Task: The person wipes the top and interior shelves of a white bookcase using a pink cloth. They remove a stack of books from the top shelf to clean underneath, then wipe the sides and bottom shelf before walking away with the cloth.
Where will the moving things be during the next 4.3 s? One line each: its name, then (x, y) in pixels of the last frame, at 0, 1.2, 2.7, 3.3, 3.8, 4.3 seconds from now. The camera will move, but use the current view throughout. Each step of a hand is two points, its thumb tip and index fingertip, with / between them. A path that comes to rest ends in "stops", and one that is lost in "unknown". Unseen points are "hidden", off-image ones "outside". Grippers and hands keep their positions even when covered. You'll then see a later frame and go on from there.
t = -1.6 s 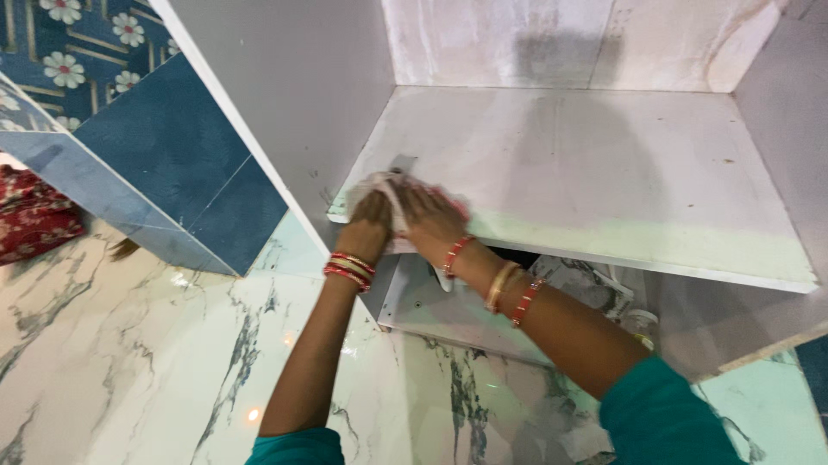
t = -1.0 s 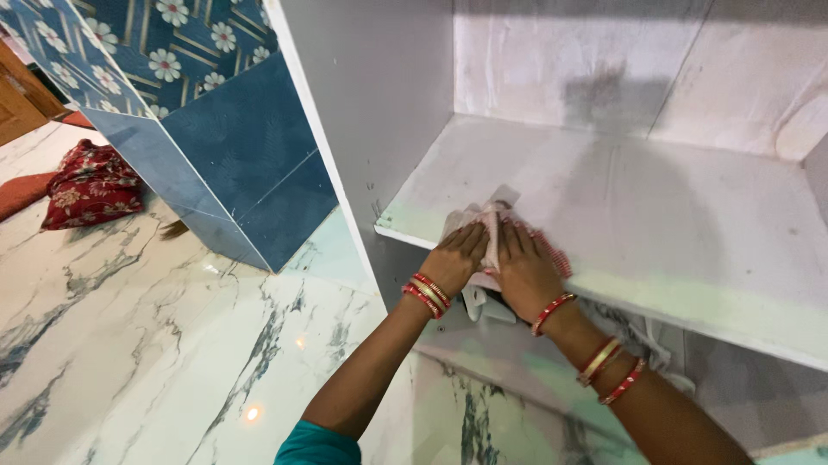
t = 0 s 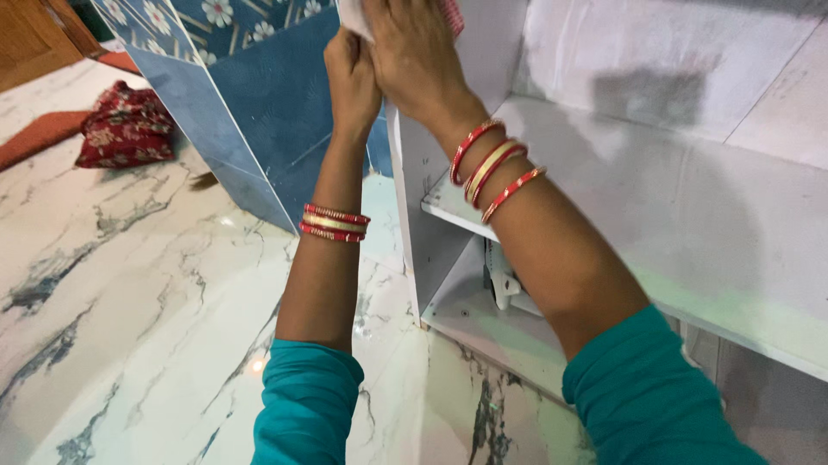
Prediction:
pink cloth: (362, 15) (414, 283) (397, 197) (391, 162) (395, 169) (406, 29)
left hand: (370, 33)/(378, 30) (408, 302)/(408, 301) (389, 219)/(393, 210) (398, 202)/(398, 193) (394, 205)/(389, 183) (383, 54)/(392, 46)

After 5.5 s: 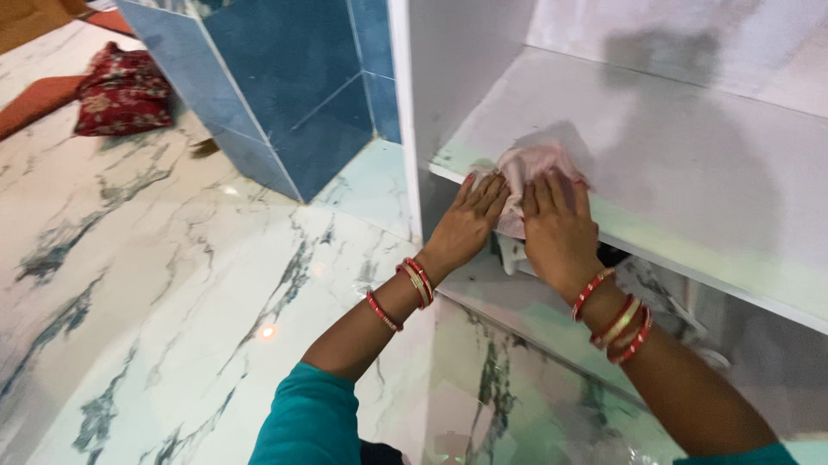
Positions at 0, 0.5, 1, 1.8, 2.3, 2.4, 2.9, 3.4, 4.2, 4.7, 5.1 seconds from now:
pink cloth: (524, 178) (537, 171) (561, 183) (652, 219) (787, 267) (819, 281) outside (681, 233) (518, 284) (541, 323) (523, 307)
left hand: (484, 222)/(502, 183) (513, 202)/(519, 172) (526, 213)/(546, 182) (610, 247)/(640, 217) (738, 296)/(779, 259) (768, 306)/(809, 269) outside (629, 251)/(670, 233) (490, 290)/(504, 273) (521, 341)/(534, 321) (514, 332)/(518, 307)
right hand: (524, 223)/(528, 181) (538, 210)/(544, 175) (555, 223)/(567, 191) (656, 266)/(662, 228) (797, 332)/(797, 277) outside outside (676, 274)/(690, 237) (525, 298)/(510, 265) (550, 349)/(546, 327) (521, 337)/(527, 305)

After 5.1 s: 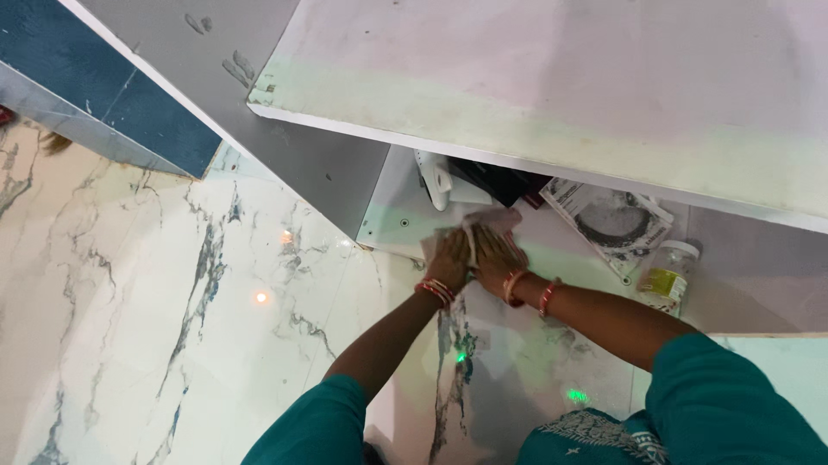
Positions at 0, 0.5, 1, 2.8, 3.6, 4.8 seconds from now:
pink cloth: (471, 235) (396, 211) (450, 240) (624, 39) outside (504, 79)
left hand: (468, 263)/(466, 235) (399, 236)/(388, 210) (453, 273)/(448, 247) outside outside (537, 184)/(469, 83)
right hand: (473, 270)/(474, 233) (397, 236)/(391, 202) (463, 276)/(454, 244) (686, 13)/outside (532, 1)/outside (506, 155)/(482, 86)

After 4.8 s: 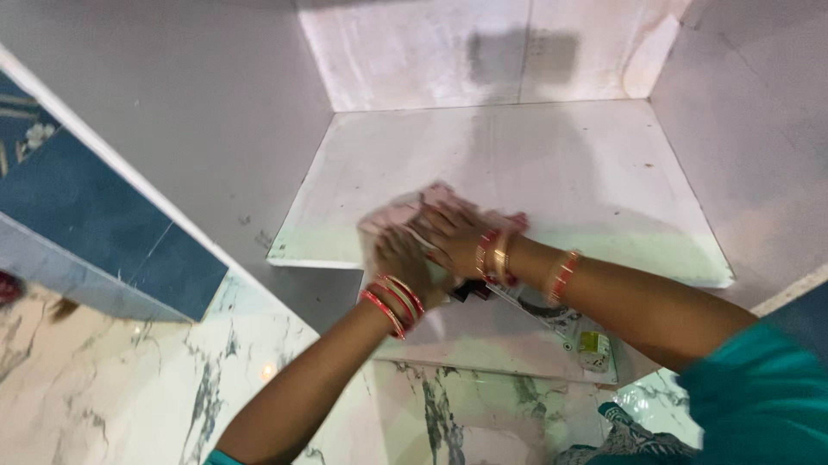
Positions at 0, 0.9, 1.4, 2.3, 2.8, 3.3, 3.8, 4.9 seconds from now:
pink cloth: (420, 222) outside outside (538, 240) (357, 217) (339, 237) outside hidden
left hand: (455, 279)/(402, 226) (765, 246)/(806, 201) outside (526, 272)/(524, 239) (359, 255)/(355, 220) (377, 272)/(364, 241) outside/(202, 402) unknown
right hand: (430, 264)/(408, 228) outside outside (546, 280)/(548, 235) (368, 250)/(354, 215) (298, 210)/(283, 181) (92, 350)/(106, 294) unknown

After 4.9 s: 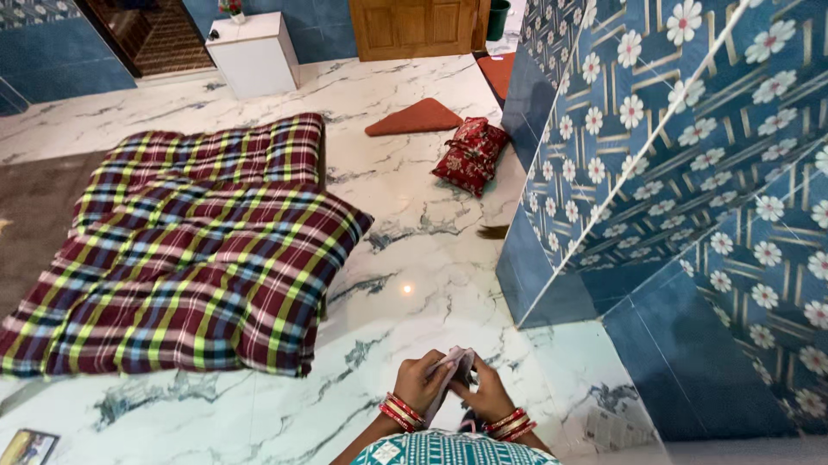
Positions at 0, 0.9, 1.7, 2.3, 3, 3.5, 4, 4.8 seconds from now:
pink cloth: (453, 369) (414, 210) (417, 103) (424, 60) (397, 16) (397, 9) outside outside
left hand: (450, 364)/(446, 362) (406, 193)/(407, 199) (408, 86)/(410, 91) (406, 47)/(404, 49) outside (386, 0)/(389, 7) outside outside
right hand: (450, 383)/(455, 354) (425, 201)/(426, 203) (433, 104)/(430, 109) (447, 53)/(440, 58) (410, 21)/(411, 27) (406, 2)/(405, 10) outside outside

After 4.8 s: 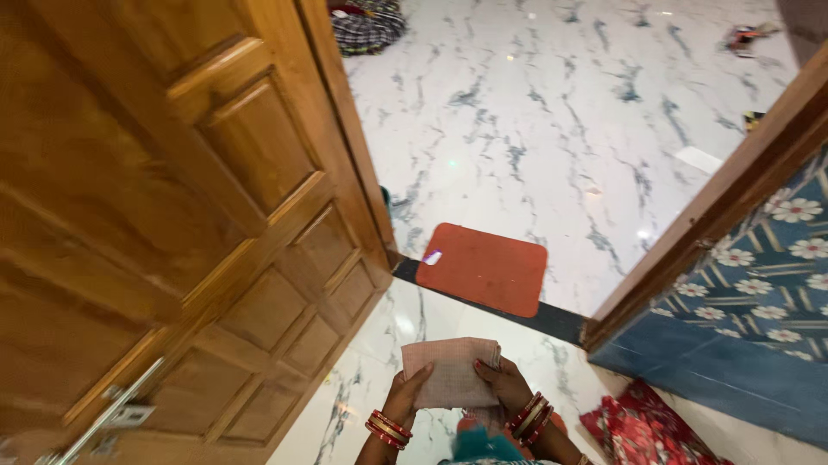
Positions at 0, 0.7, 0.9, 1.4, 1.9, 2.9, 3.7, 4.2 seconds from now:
pink cloth: (452, 372) (482, 254) (499, 223) (511, 182) (508, 119) (523, 49) outside outside
left hand: (427, 366)/(434, 366) (465, 240)/(471, 245) (483, 210)/(487, 221) (496, 163)/(503, 171) (493, 104)/(494, 119) (511, 36)/(515, 46) (479, 0)/(483, 11) outside
right hand: (478, 361)/(471, 361) (495, 245)/(490, 248) (514, 216)/(509, 218) (527, 177)/(522, 186) (523, 115)/(519, 126) (534, 47)/(530, 56) outside outside

